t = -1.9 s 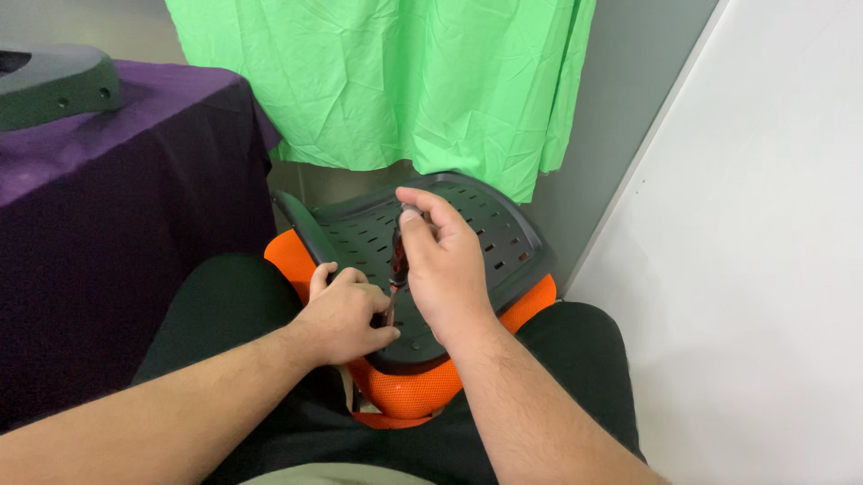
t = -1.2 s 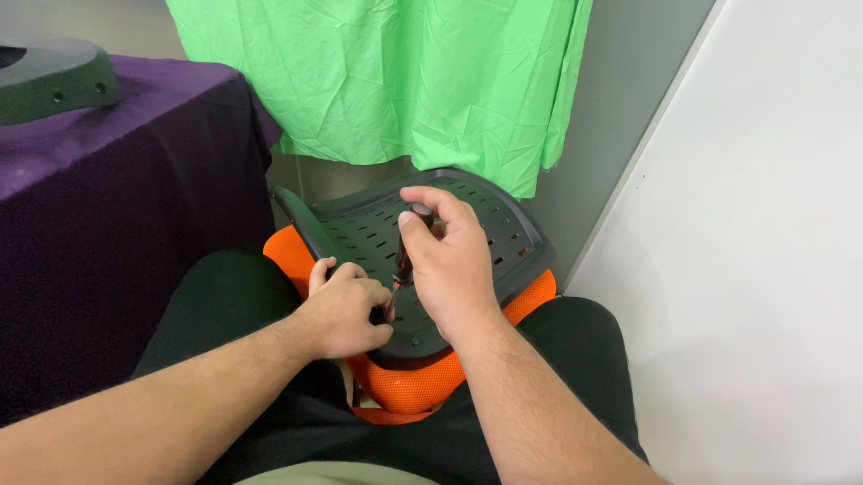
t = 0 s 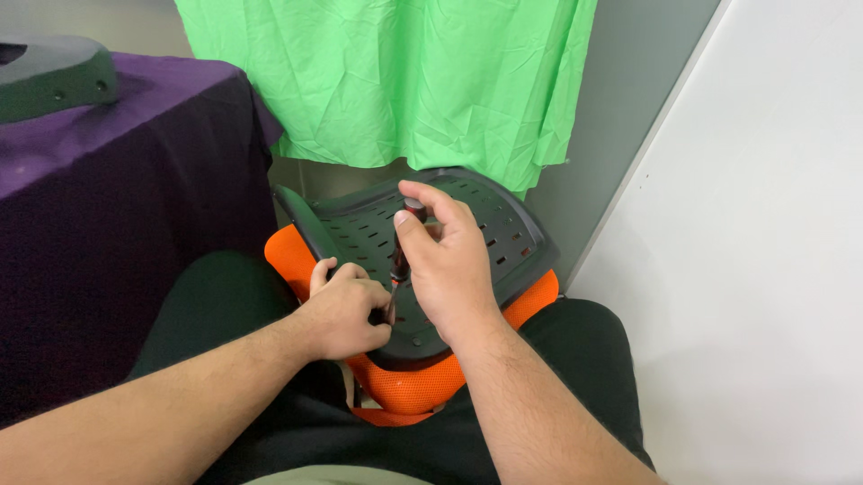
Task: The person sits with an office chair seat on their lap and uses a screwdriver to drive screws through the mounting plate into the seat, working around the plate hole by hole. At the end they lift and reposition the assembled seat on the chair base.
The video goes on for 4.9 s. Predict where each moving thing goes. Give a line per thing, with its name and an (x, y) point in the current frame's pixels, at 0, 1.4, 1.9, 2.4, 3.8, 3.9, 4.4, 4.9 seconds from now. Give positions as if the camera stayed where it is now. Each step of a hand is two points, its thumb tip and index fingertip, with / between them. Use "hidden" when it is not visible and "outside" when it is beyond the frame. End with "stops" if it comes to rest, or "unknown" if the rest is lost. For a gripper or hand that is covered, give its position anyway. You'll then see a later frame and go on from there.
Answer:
left hand: (384, 335)/(383, 329) (383, 337)/(383, 327) (403, 294)/(417, 277) (401, 273)/(415, 266) (388, 332)/(380, 325) (392, 333)/(379, 325) (385, 331)/(384, 327) (392, 335)/(379, 328)
right hand: (403, 217)/(400, 191) (399, 218)/(395, 198) (407, 210)/(394, 178) (412, 201)/(410, 172) (418, 209)/(412, 175) (410, 212)/(407, 181) (415, 215)/(414, 184) (405, 210)/(403, 180)

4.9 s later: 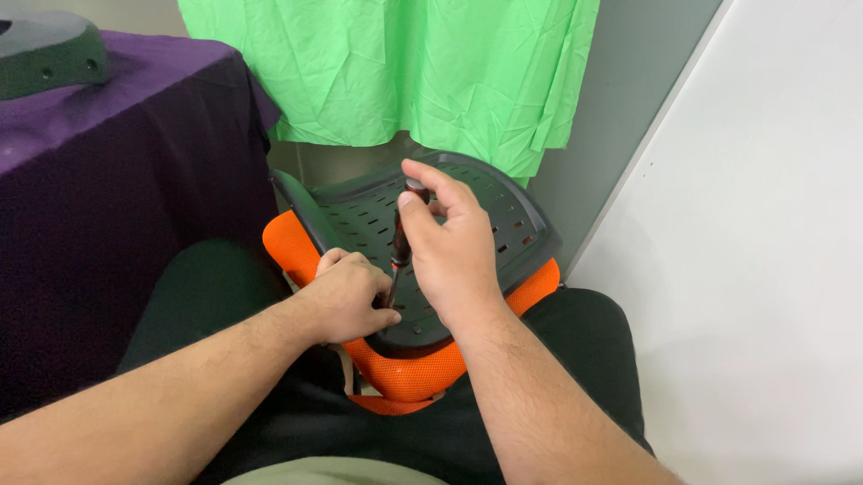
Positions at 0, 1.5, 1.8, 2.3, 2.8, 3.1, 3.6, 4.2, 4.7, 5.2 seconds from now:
right hand: (406, 197)/(404, 166) (403, 198)/(406, 166) (404, 209)/(413, 167) (408, 219)/(416, 163) (411, 217)/(418, 165) (404, 222)/(413, 164) (407, 225)/(419, 172) (394, 221)/(408, 167) (402, 220)/(416, 165) (397, 226)/(411, 165)

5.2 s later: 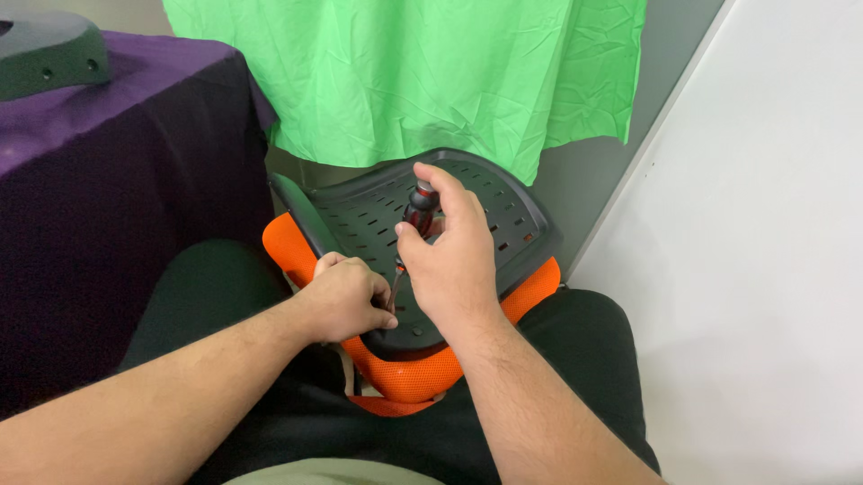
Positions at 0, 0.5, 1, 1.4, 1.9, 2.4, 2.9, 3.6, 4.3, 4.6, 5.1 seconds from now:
red and black screwdriver: (407, 242) (410, 242) (406, 242) (411, 241) (411, 241) (411, 241) (413, 242) (455, 243) (457, 275) stops
small dark screw: hidden hidden hidden (390, 317) hidden hidden hidden (398, 306) (415, 311) stops
left hand: (391, 327)/(380, 322) (384, 327)/(384, 321) (387, 326)/(383, 320) (390, 325)/(393, 320) (396, 328)/(383, 319) (397, 329)/(382, 317) (390, 326)/(385, 319) (397, 303)/(389, 295) (392, 308)/(391, 293) (407, 292)/(389, 296) (402, 288)/(395, 285)
right hand: (402, 227)/(416, 166) (419, 227)/(427, 166) (415, 229)/(421, 168) (418, 219)/(435, 163) (409, 217)/(435, 160) (408, 215)/(426, 158) (412, 215)/(427, 161) (450, 237)/(470, 209) (452, 264)/(474, 239) stops

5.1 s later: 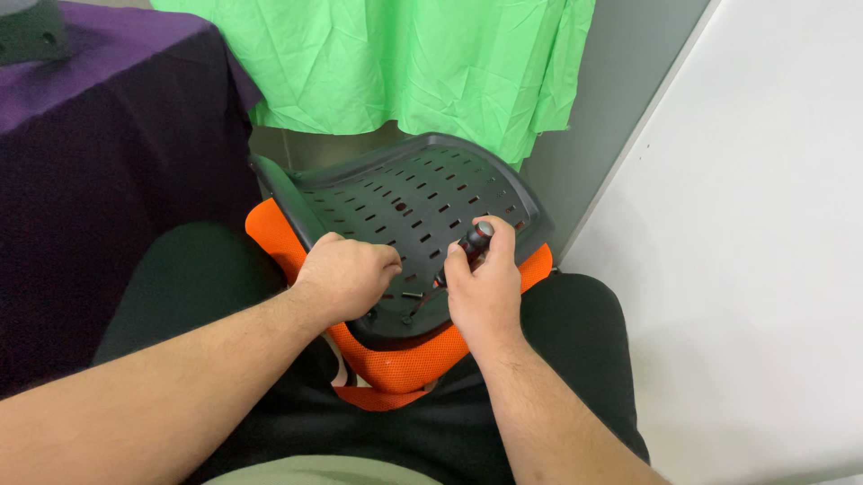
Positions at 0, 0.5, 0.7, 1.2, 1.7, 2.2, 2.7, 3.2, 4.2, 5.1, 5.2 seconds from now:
red and black screwdriver: (457, 260) (456, 260) (456, 259) (439, 261) (424, 250) (408, 256) (414, 262) stops
left hand: (397, 273)/(389, 270) (409, 277)/(377, 292) (409, 276)/(380, 290) (406, 283)/(371, 294) (400, 286)/(410, 260) (412, 291)/(396, 273) (409, 291)/(406, 273) stops
right hand: (454, 248)/(477, 224) (453, 247)/(477, 224) (454, 251)/(476, 227) (431, 253)/(450, 220) (419, 242)/(425, 204) (409, 246)/(405, 205) (426, 224)/(418, 195) (433, 228)/(427, 208) (429, 215)/(414, 194) (422, 222)/(420, 209) (437, 220)/(426, 205)

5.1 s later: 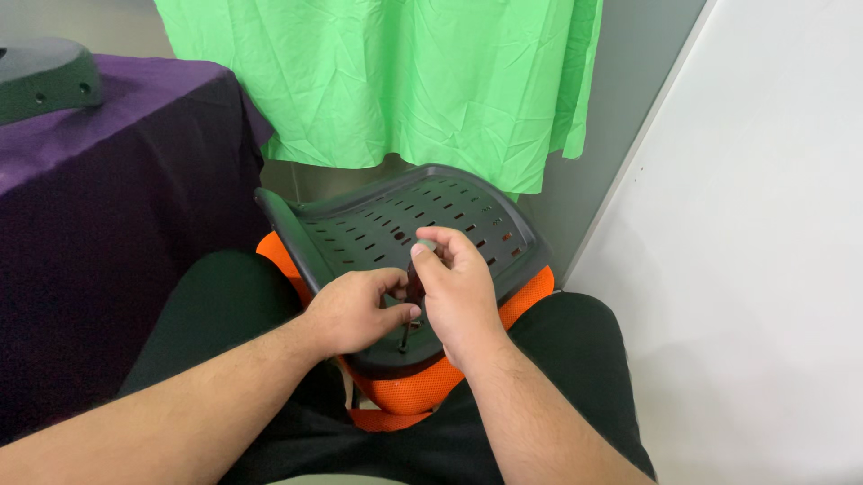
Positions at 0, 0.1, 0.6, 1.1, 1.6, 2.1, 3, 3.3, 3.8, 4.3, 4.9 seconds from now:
right hand: (418, 247)/(415, 234) (432, 245)/(421, 231) (438, 244)/(424, 233) (435, 244)/(423, 233) (434, 242)/(425, 232) (429, 243)/(420, 232) (420, 242)/(417, 228) (427, 244)/(419, 226) (418, 242)/(412, 227) (415, 244)/(413, 229) (430, 242)/(421, 226)

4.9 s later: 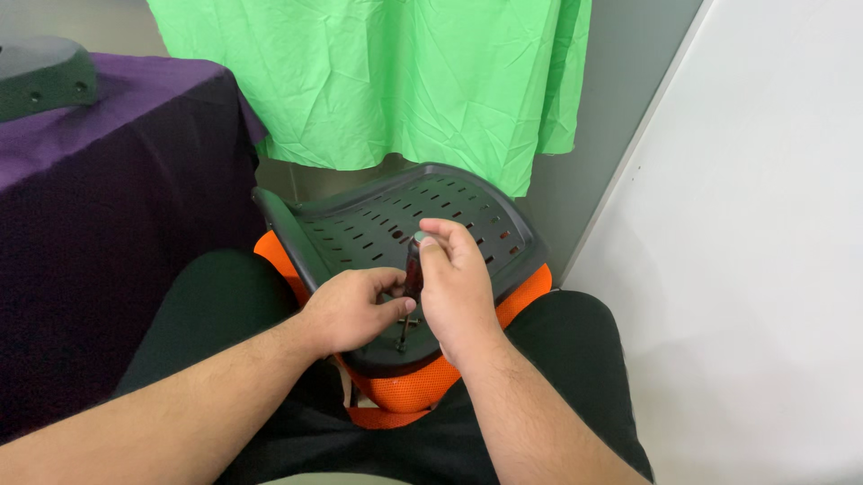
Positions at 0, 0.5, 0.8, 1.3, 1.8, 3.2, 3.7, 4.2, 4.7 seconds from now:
left hand: (409, 311)/(399, 304) (413, 311)/(403, 303) (409, 308)/(402, 302) (409, 303)/(411, 286) (407, 297)/(414, 280) (407, 301)/(417, 294) (401, 296)/(414, 282) (404, 298)/(416, 284) (406, 300)/(411, 291)

